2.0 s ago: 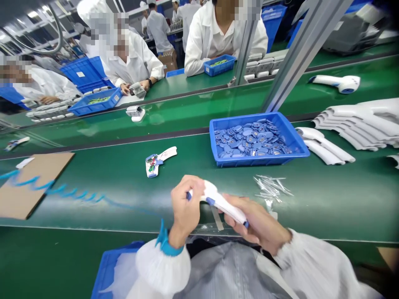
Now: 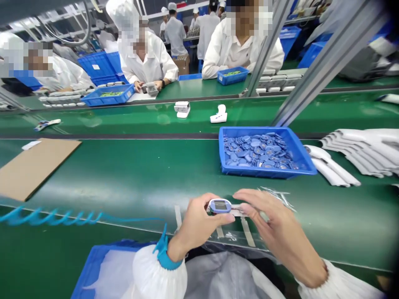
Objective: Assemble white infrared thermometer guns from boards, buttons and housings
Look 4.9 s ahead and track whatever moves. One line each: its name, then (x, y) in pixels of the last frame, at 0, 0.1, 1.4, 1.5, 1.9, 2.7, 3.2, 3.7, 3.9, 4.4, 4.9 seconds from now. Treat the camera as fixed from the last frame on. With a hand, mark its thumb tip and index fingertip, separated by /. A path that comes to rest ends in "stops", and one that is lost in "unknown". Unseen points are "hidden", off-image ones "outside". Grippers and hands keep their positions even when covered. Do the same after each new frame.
thermometer body with circuit board: (223, 207) (230, 210) (236, 201) (237, 200) (233, 208) (226, 215) (222, 211) (216, 199) (199, 186) (185, 194) (201, 191)
white housing half shell: (325, 170) (325, 170) hidden hidden (236, 206) (221, 212) (221, 208) (210, 198) (200, 182) (182, 192) (201, 187)
left hand: (235, 218)/(225, 208) (242, 221)/(233, 211) (231, 191)/(232, 201) (228, 187)/(230, 202) (232, 197)/(229, 199) (232, 226)/(221, 219) (234, 216)/(228, 207) (214, 206)/(206, 200) (196, 194)/(196, 181) (193, 183)/(189, 187) (209, 189)/(203, 193)
right hand: (242, 205)/(233, 201) (244, 207)/(238, 209) unknown

